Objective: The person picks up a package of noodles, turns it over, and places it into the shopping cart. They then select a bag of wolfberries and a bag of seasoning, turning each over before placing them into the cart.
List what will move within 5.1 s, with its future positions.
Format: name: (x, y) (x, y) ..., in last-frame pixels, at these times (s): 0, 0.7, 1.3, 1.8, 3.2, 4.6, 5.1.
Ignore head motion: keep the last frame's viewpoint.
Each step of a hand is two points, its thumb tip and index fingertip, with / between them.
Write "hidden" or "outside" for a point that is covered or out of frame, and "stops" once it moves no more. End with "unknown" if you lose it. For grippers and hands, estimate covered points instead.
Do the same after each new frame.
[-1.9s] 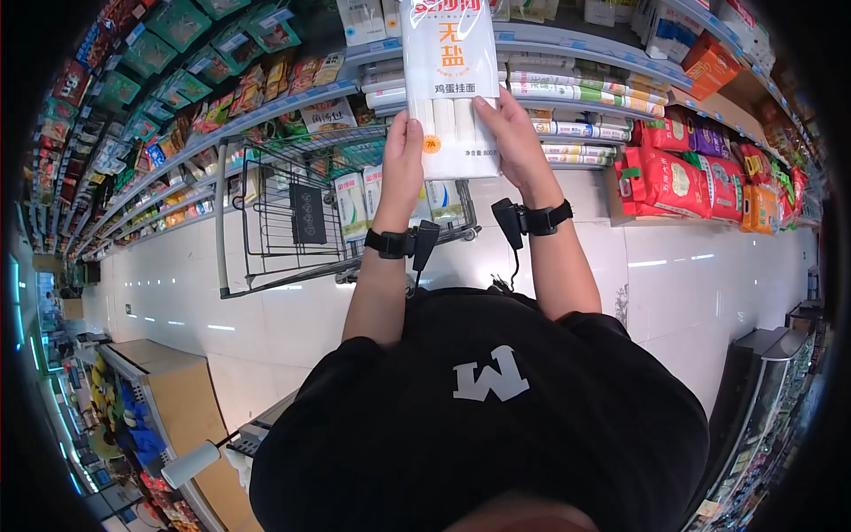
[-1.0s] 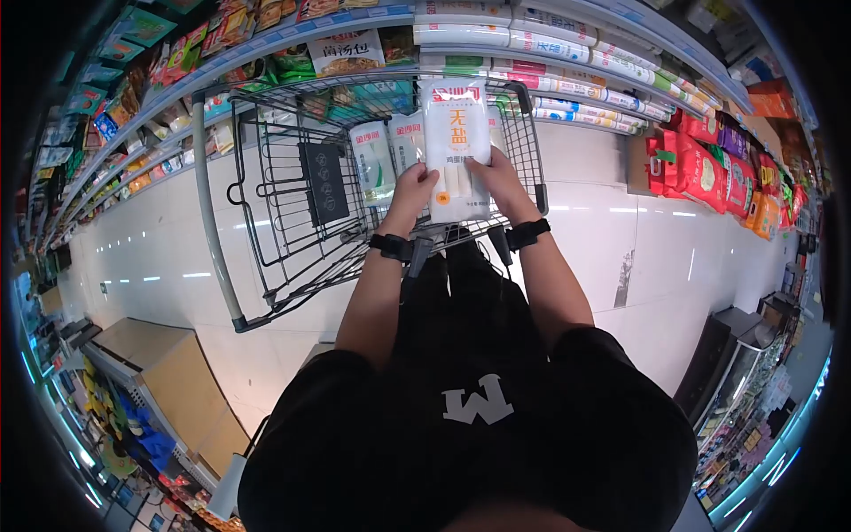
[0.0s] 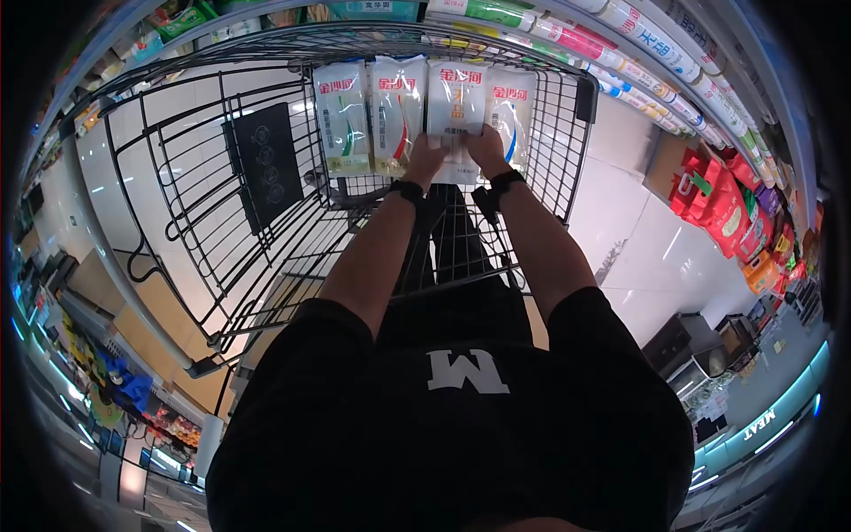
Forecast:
white noodle package with orange lettering: (456, 120) (455, 117) (466, 137) stops
left hand: (448, 146)/(441, 135) (430, 143)/(426, 134) (336, 289)/(327, 274) (327, 321)/(325, 306) unknown
right hand: (460, 133)/(467, 130) (468, 133)/(482, 123) (501, 266)/(508, 253) (523, 287)/(522, 269) unknown

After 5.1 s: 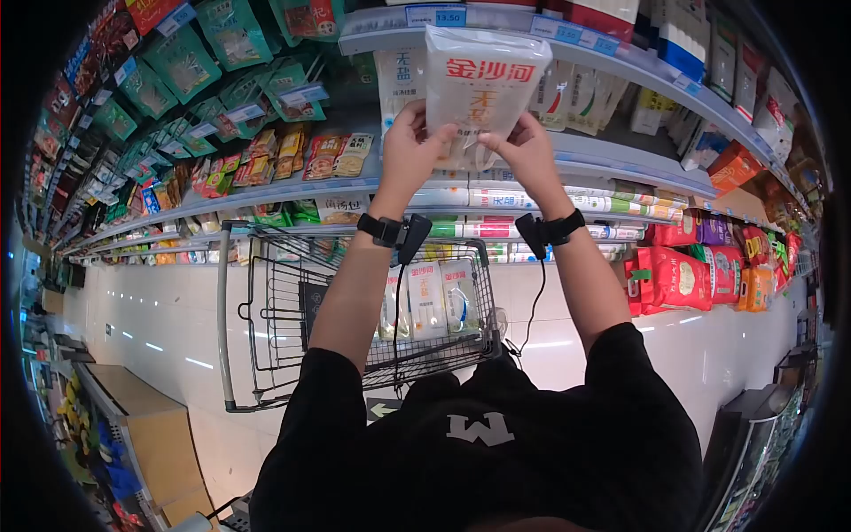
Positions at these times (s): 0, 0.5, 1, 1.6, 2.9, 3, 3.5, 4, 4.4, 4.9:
white noodle package with orange lettering: (476, 102) (536, 196) (563, 251) (546, 278) (553, 245) (552, 257) (477, 276) (460, 289) (462, 296) (460, 282)
left hand: (454, 127)/(438, 105) (515, 236)/(494, 184) (551, 300)/(527, 252) (535, 346)/(511, 285) (509, 343)/(506, 302) (504, 347)/(508, 305) (434, 322)/(448, 288) (395, 340)/(429, 309) (399, 351)/(432, 314) (389, 340)/(425, 304)
right hand: (483, 138)/(490, 110) (558, 216)/(546, 193) (591, 296)/(581, 254) (580, 326)/(575, 268) (491, 319)/(530, 248) (521, 307)/(536, 249) (499, 350)/(492, 285) stops

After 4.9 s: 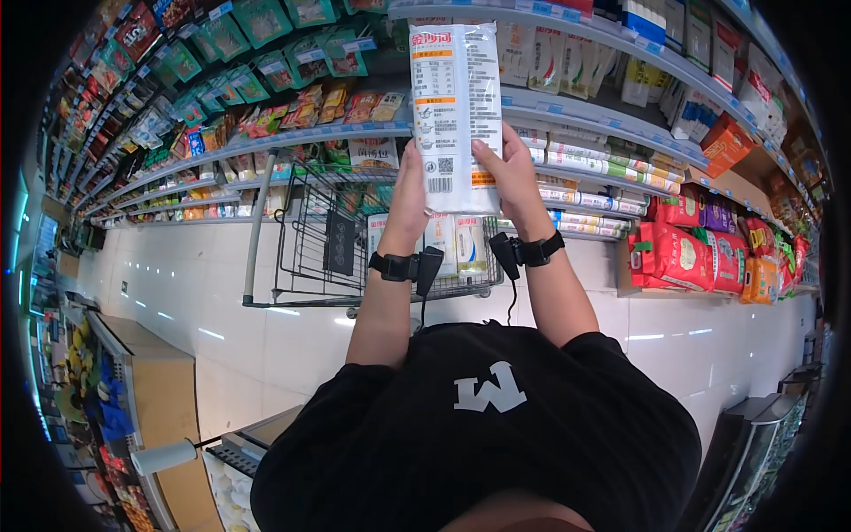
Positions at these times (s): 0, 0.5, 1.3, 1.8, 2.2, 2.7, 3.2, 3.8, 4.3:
white noodle package with orange lettering: (457, 117) (430, 115) (444, 166) (445, 224) (464, 239) (468, 232) stops
left hand: (410, 146)/(436, 135) (388, 139)/(408, 133) (410, 175)/(409, 159) (434, 234)/(431, 232) (455, 248)/(451, 250) (466, 246)/(463, 246) (439, 239)/(441, 243) (355, 295)/(347, 301) (357, 295)/(349, 300)

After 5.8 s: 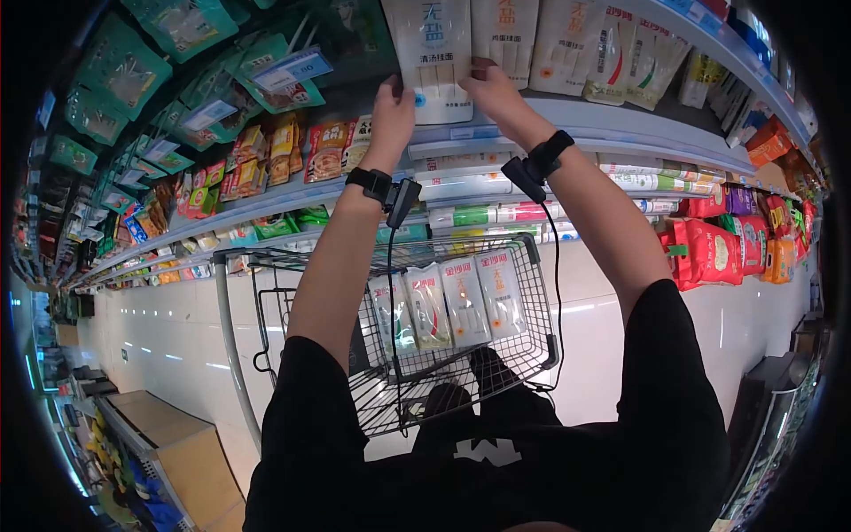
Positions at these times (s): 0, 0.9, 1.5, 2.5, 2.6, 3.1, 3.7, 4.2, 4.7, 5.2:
white noodle package with blue lettering: (435, 56) (434, 56) (413, 214) (490, 376) (492, 386) (530, 410) (534, 428) (546, 436) (597, 424) (524, 439)
left hand: (405, 87)/(394, 76) (420, 78)/(416, 76) (393, 300)/(387, 276) outside outside outside outside outside outside/(511, 514) outside
right hand: (459, 78)/(460, 67) (458, 68)/(464, 60) (438, 303)/(451, 258) outside/(570, 510) outside/(569, 511) outside/(601, 513) outside/(616, 523) outside outside outside

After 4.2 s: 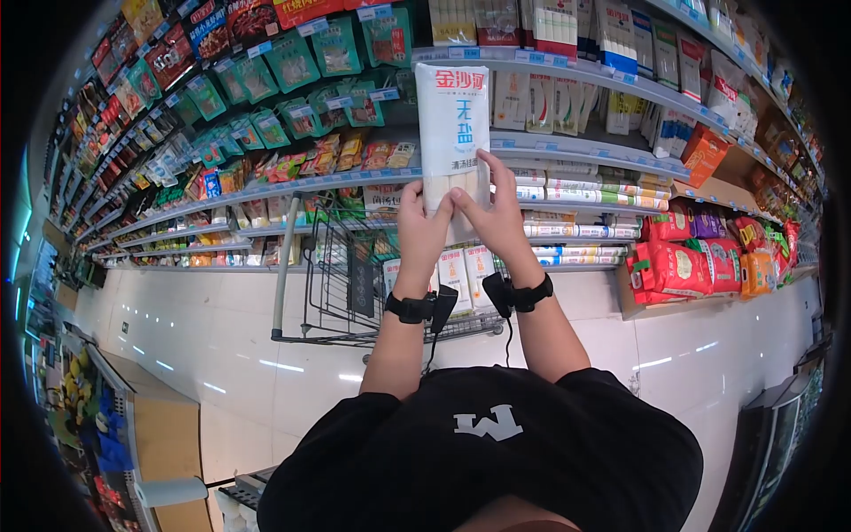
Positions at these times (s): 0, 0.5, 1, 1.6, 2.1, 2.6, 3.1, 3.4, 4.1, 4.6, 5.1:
white noodle package with blue lettering: (455, 156) (475, 156) (448, 157) (456, 157) (457, 156) (457, 154) (473, 138) (475, 150) (462, 155) (466, 157) (451, 157)
left hand: (451, 195)/(437, 183) (438, 189)/(445, 179) (422, 193)/(425, 186) (433, 194)/(431, 184) (443, 195)/(433, 180) (449, 193)/(432, 180) (456, 193)/(459, 172) (451, 189)/(448, 174) (436, 190)/(445, 187) (438, 190)/(449, 188) (419, 188)/(431, 182)
right hand: (456, 195)/(489, 151) (484, 187)/(471, 170) (459, 186)/(465, 158) (469, 181)/(472, 154) (472, 183)/(477, 152) (473, 179)/(479, 148) (461, 181)/(476, 145) (486, 185)/(467, 170) (473, 178)/(480, 156) (476, 178)/(483, 157) (461, 174)/(469, 158)

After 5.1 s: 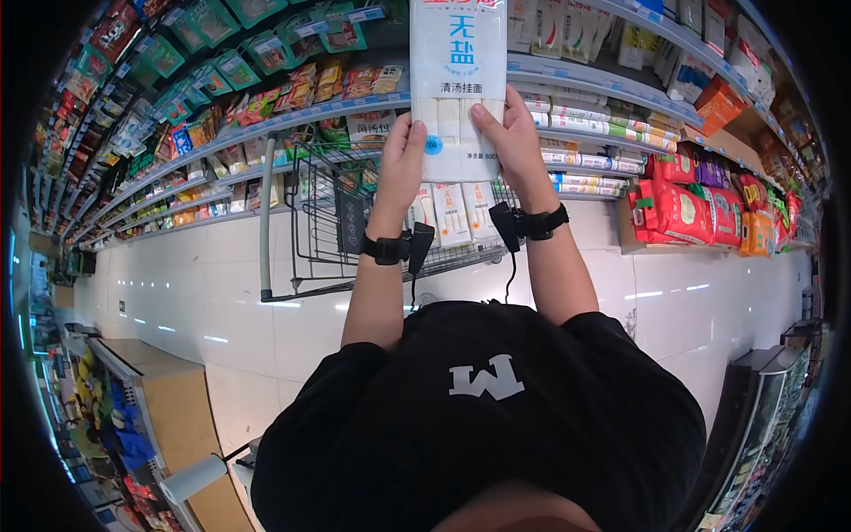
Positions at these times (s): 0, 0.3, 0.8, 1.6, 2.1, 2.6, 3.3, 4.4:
white noodle package with blue lettering: (459, 84) (426, 97) (432, 161) (460, 209) (449, 204) stops
left hand: (418, 122)/(431, 115) (396, 131)/(398, 121) (414, 176)/(410, 168) (452, 220)/(444, 209) (440, 213)/(434, 203) (437, 214)/(434, 206) stops
right hand: (473, 106)/(480, 85) (440, 116)/(449, 100) (433, 166)/(446, 158) (462, 213)/(468, 215) (451, 213)/(459, 212) (451, 211)/(462, 205) unknown

